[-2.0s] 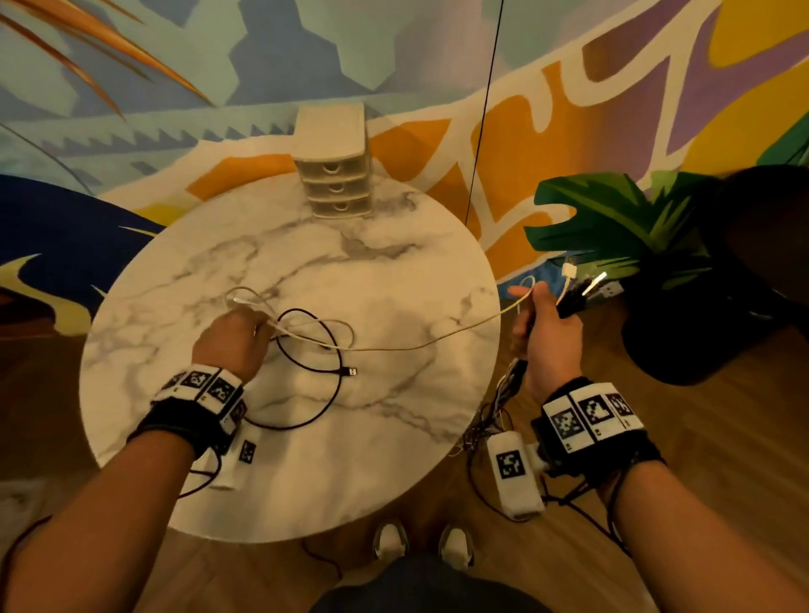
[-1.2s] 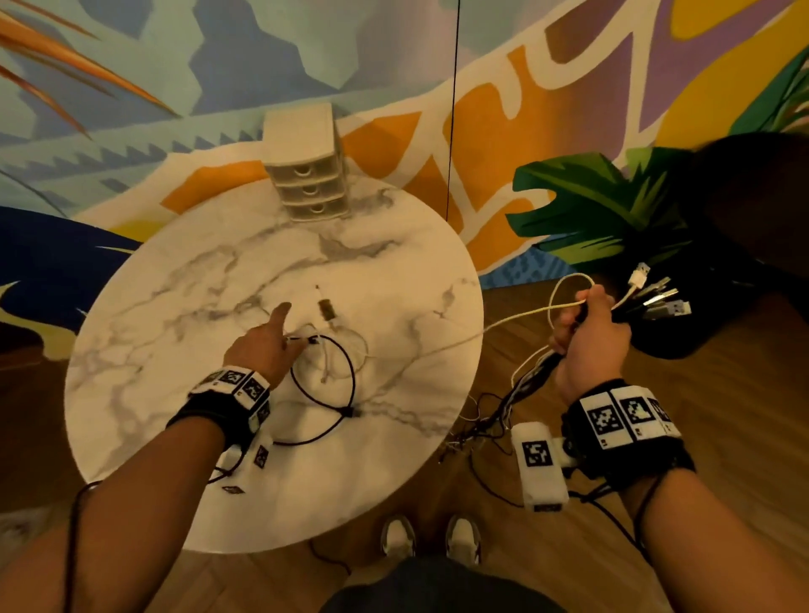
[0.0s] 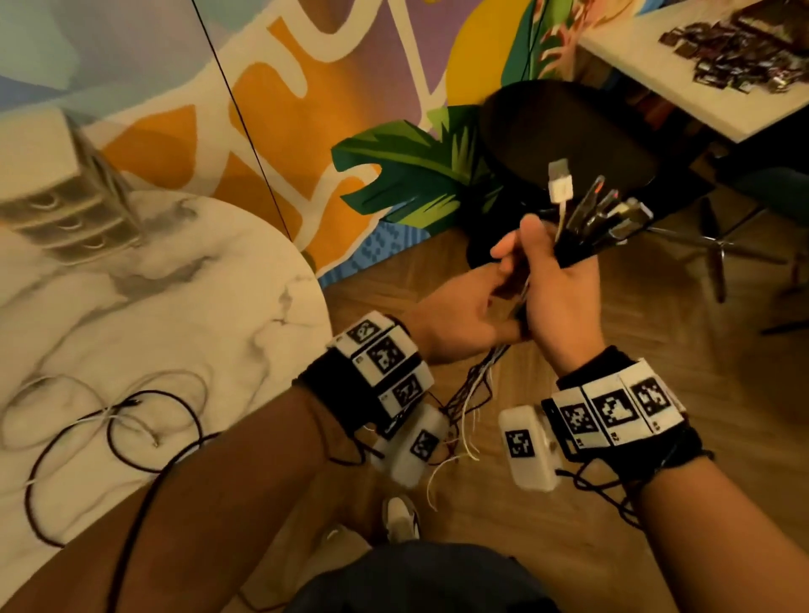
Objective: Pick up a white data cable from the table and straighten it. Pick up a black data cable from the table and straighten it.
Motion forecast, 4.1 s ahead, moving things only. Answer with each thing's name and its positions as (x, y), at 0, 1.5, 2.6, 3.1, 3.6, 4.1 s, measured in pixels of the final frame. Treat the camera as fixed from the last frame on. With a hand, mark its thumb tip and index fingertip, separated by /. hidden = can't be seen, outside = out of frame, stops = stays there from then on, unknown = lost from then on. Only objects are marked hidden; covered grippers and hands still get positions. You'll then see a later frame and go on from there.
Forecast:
bundle of black and white cables: (537, 288) (416, 240) (440, 346) (453, 353) (383, 416) (345, 383)
left hand: (532, 326)/(534, 282) (474, 163)/(441, 174) (439, 355)/(437, 345) (474, 339)/(452, 326) (387, 300)/(383, 328) (293, 375)/(284, 349)
right hand: (529, 215)/(501, 249) (505, 371)/(511, 379) (419, 315)/(398, 341) unknown

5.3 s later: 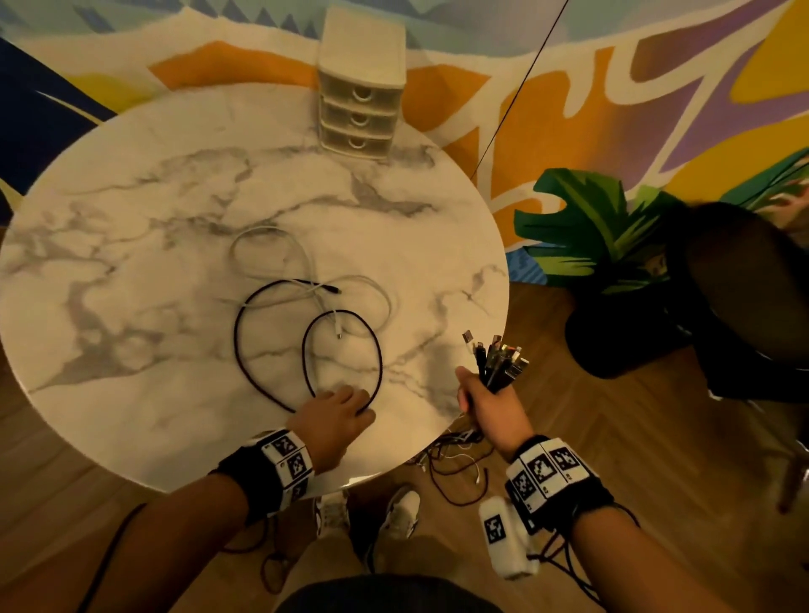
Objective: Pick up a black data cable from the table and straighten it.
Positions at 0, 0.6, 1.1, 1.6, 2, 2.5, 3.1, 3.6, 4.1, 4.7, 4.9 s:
bundle of black and white cables: (487, 386) (508, 395) (541, 402) (536, 381) (556, 365) (576, 365) (598, 358) (578, 360) (608, 361) (653, 370) (670, 383)
black data cable: (307, 346) (311, 344) (306, 344) (392, 357) (410, 360) (424, 396) (431, 375) (449, 356) (492, 338) (630, 371) (620, 375)
left hand: (336, 449)/(359, 417) (316, 448)/(353, 412) (311, 439)/(335, 413) (521, 333)/(524, 330) (548, 327)/(563, 329) (464, 450)/(462, 438) (430, 390)/(448, 356) (553, 337)/(547, 323) (385, 340)/(378, 340) (609, 393)/(598, 359) (601, 371)/(602, 385)
right hand: (461, 365)/(467, 407) (478, 371)/(487, 415) (511, 376)/(517, 421) (508, 356)/(503, 383) (518, 337)/(517, 360) (571, 306)/(576, 356) (604, 303)/(603, 353) (554, 324)/(533, 355) (607, 313)/(590, 326) (647, 329)/(625, 340) (670, 347)/(642, 340)

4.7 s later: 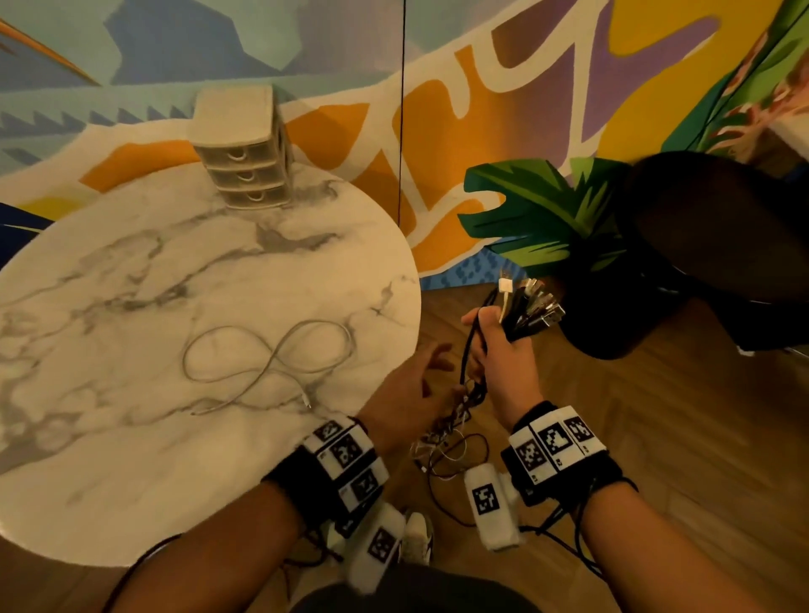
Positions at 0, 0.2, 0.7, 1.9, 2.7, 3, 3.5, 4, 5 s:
bundle of black and white cables: (499, 348) (528, 357) (569, 374) (559, 317) (520, 280) (512, 256) (580, 257) (610, 192) (567, 353)
left hand: (464, 381)/(458, 348) (464, 359)/(459, 374) (444, 431)/(447, 405) (569, 336)/(560, 293) (576, 265)/(554, 287) (604, 193)/(572, 216) (617, 193)/(553, 211) (611, 120)/(565, 148) (561, 377)/(567, 357)
right hand: (486, 307)/(464, 324) (521, 319)/(491, 319) (548, 341)/(552, 341) (533, 276)/(527, 309) (489, 369)/(507, 389) (525, 408)/(525, 425) (557, 314)/(554, 327) (578, 256)/(576, 285) (552, 323)/(529, 349)

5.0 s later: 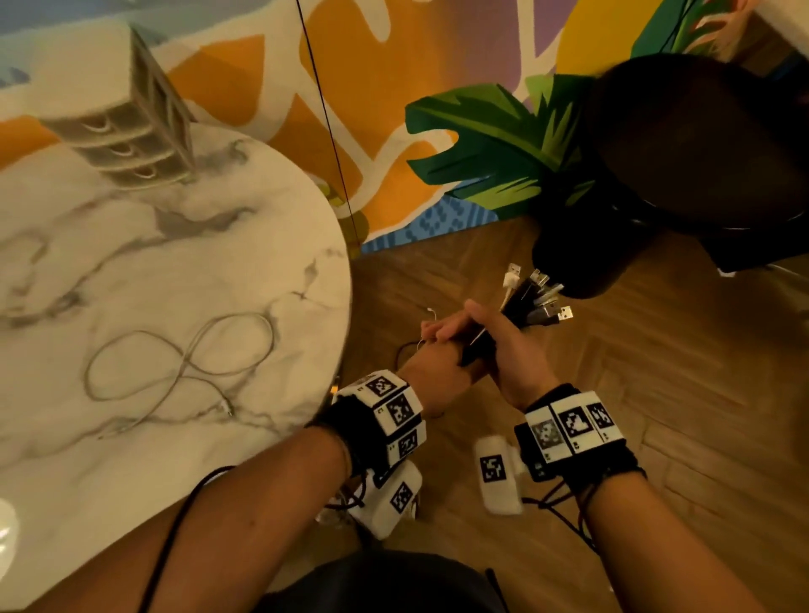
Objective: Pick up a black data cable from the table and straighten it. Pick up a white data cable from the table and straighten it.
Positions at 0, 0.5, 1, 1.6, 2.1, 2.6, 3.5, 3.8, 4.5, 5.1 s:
bundle of black and white cables: (490, 335) (454, 335) (376, 363) (322, 395) (297, 373) (362, 354) (582, 403) (566, 374) (586, 345) (472, 281)
white data cable: (182, 367) (182, 367) (182, 367) (212, 371) (202, 375) (240, 368) hidden hidden hidden hidden
left hand: (488, 361)/(498, 335) (478, 310)/(466, 282) (276, 364)/(287, 349) (247, 369)/(246, 370) (254, 372)/(255, 342) (243, 412)/(247, 415) (395, 432)/(414, 401) (517, 404)/(527, 356) (601, 397)/(611, 371) (514, 271)/(476, 304)

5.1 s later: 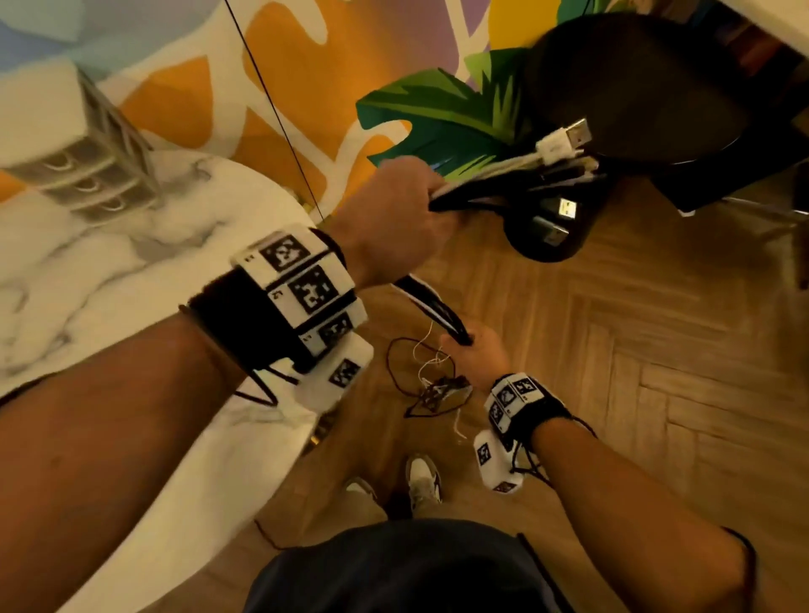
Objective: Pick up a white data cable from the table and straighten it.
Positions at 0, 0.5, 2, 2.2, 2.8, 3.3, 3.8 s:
bundle of black and white cables: (442, 234) (468, 239) (445, 147) (452, 145) (476, 201) (454, 223) (424, 232)
left hand: (473, 205)/(444, 234) (452, 201)/(425, 228) outside/(428, 39) outside/(441, 42) (502, 178)/(495, 195) (436, 214)/(422, 219) (445, 187)/(427, 240)
right hand: (442, 336)/(455, 355) (474, 315)/(484, 328) (513, 323)/(519, 348) (519, 336)/(523, 354) (467, 267)/(470, 216) (460, 273)/(469, 289) (417, 320)/(433, 263)

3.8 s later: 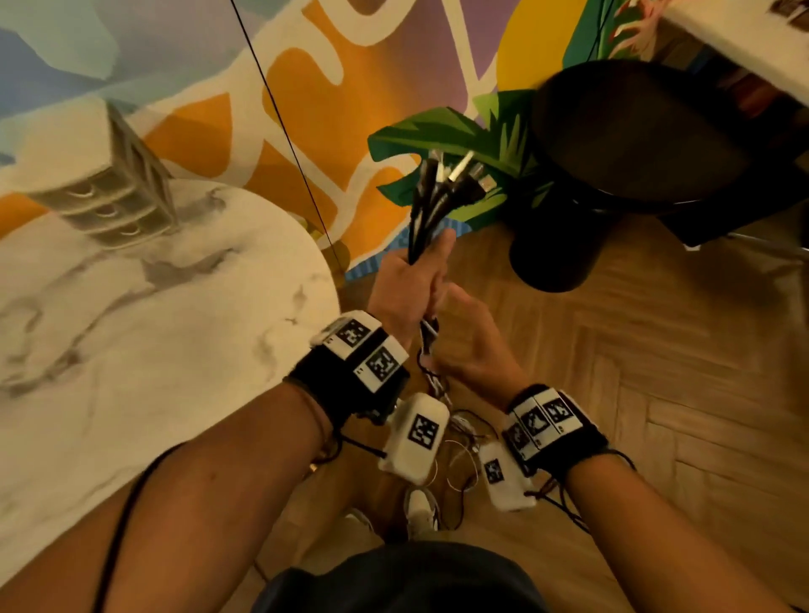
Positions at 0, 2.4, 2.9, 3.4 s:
bundle of black and white cables: (427, 272) (378, 319) stops
left hand: (449, 231)/(430, 282) (412, 295)/(413, 278) unknown
right hand: (418, 356)/(436, 299) (383, 239)/(349, 245) (374, 249)/(330, 268) (373, 223)/(342, 223)

